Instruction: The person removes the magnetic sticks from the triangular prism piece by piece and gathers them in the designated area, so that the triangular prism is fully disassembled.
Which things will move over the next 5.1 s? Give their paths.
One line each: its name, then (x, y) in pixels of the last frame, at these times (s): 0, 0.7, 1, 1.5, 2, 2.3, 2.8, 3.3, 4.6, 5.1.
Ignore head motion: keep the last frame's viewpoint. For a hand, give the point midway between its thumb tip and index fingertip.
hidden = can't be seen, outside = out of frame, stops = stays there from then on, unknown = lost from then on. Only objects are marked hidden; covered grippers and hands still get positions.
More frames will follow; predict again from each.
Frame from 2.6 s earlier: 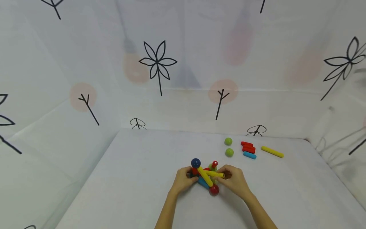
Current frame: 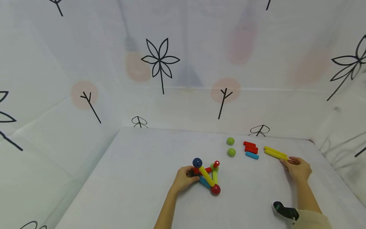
short red magnetic stick: (216, 164) (216, 164) (216, 164) (217, 164) (215, 166) (213, 167) (213, 166) (217, 164) (254, 162) (253, 159)
long yellow magnetic stick: (207, 176) (207, 176) (207, 176) (207, 176) (216, 184) stops
red magnetic ball: (216, 190) (216, 190) (216, 190) (216, 190) (226, 189) stops
dark blue magnetic ball: (197, 163) (197, 163) (197, 163) (197, 163) (204, 178) (205, 182) stops
magnetic stick and ball structure: (205, 175) (205, 175) (205, 175) (205, 176) (210, 184) stops
left hand: (204, 175) (204, 176) (204, 175) (203, 177) (204, 174) (210, 170) (213, 172) stops
right hand: (294, 160) (268, 156) (240, 156) (219, 164) (219, 167) (217, 167) (219, 167) (222, 165) (263, 162) (263, 160)

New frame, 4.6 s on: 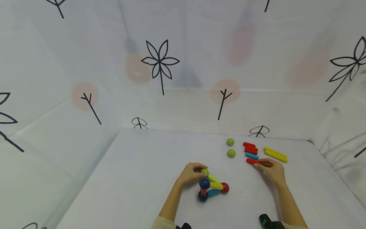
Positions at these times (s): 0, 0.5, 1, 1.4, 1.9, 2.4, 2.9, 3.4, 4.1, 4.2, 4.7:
long yellow magnetic stick: (216, 186) (216, 186) (216, 186) (216, 186) (216, 184) (212, 181) (210, 171) (209, 167) stops
red magnetic ball: (225, 188) (225, 188) (225, 188) (225, 188) (225, 186) (223, 185) (220, 178) (219, 175) hidden hidden hidden
dark blue magnetic ball: (205, 183) (205, 183) (205, 183) (205, 183) (204, 182) (200, 176) (199, 161) stops
magnetic stick and ball structure: (209, 186) (209, 186) (209, 186) (209, 186) (208, 185) (205, 183) (203, 173) stops
left hand: (213, 173) (212, 173) (213, 173) (213, 172) (212, 170) (206, 166) (199, 168) (204, 170) (205, 173) stops
right hand: (263, 163) (263, 161) (264, 161) (250, 166) (225, 184) (218, 183) (216, 175) (215, 169) (208, 164) stops

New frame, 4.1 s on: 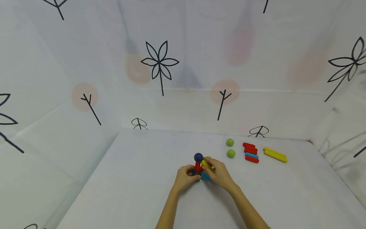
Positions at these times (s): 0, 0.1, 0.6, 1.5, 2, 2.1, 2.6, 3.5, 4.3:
red magnetic ball: hidden hidden hidden (218, 181) (218, 182) (218, 182) (218, 182) (208, 177) (200, 172)
dark blue magnetic ball: (198, 158) (198, 158) (198, 159) (197, 159) (197, 159) (197, 159) (197, 159) (190, 151) (187, 145)
magnetic stick and ball structure: (201, 171) (201, 171) (201, 172) (204, 171) (204, 171) (204, 171) (204, 171) (198, 164) (195, 160)
left hand: (205, 173) (205, 173) (205, 174) (204, 174) (204, 174) (204, 174) (204, 174) (194, 168) (208, 173)
right hand: (208, 164) (208, 164) (209, 165) (215, 163) (216, 163) (216, 163) (218, 171) (214, 169) (213, 171)

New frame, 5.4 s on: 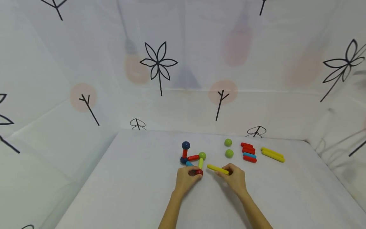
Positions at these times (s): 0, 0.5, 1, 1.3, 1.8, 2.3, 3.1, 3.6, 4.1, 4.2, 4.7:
long yellow magnetic stick: (218, 169) (238, 167) (273, 166) (273, 167) (271, 161) stops
red magnetic ball: (199, 173) (199, 172) (199, 173) (199, 174) (199, 174) (199, 173) (200, 174) (201, 175) (201, 175) (202, 175) (208, 175)
dark blue magnetic ball: (186, 146) (186, 146) (186, 146) (186, 146) (186, 146) (186, 146) (186, 146) (186, 146) (188, 150) (189, 150) (189, 154)
left hand: (206, 173) (206, 173) (206, 173) (206, 173) (206, 173) (206, 173) (207, 174) (206, 173) (203, 171) (203, 171) (193, 165)
right hand: (225, 172) (246, 167) (281, 169) (284, 168) (287, 165) (288, 162) (277, 161) (218, 172) (204, 176) (204, 176) (210, 178)

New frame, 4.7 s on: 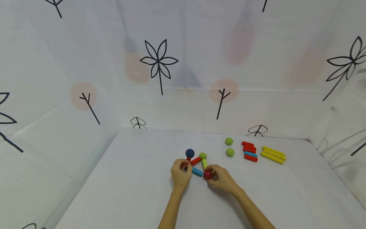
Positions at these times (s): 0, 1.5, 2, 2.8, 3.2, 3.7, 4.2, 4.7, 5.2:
red magnetic ball: (208, 174) (208, 168) (208, 168) (209, 168) (210, 167) (228, 167) (234, 165) (232, 161) (232, 161)
dark blue magnetic ball: (190, 153) (197, 173) stops
magnetic stick and ball structure: (197, 165) (196, 179) stops
left hand: (194, 164) (205, 168) (208, 168) (207, 167) (205, 167) (199, 167) stops
right hand: (211, 177) (210, 170) (209, 169) (210, 168) (213, 167) (232, 168) (239, 165) stops

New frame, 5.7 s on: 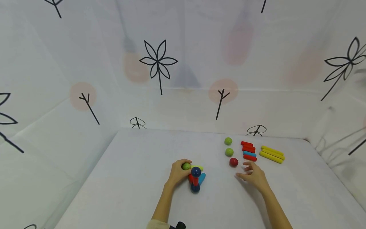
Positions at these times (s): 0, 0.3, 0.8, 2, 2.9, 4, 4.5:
dark blue magnetic ball: (196, 172) (196, 172) (196, 172) (205, 170) (207, 172) (210, 169) (216, 154)
magnetic stick and ball structure: (195, 178) (195, 178) (195, 179) (195, 179) (193, 170) stops
left hand: (198, 167) (198, 167) (198, 167) (200, 166) (207, 176) (206, 174) (199, 167)
right hand: (245, 170) (234, 167) (208, 178) (208, 171) (209, 174) (212, 170) (220, 154)

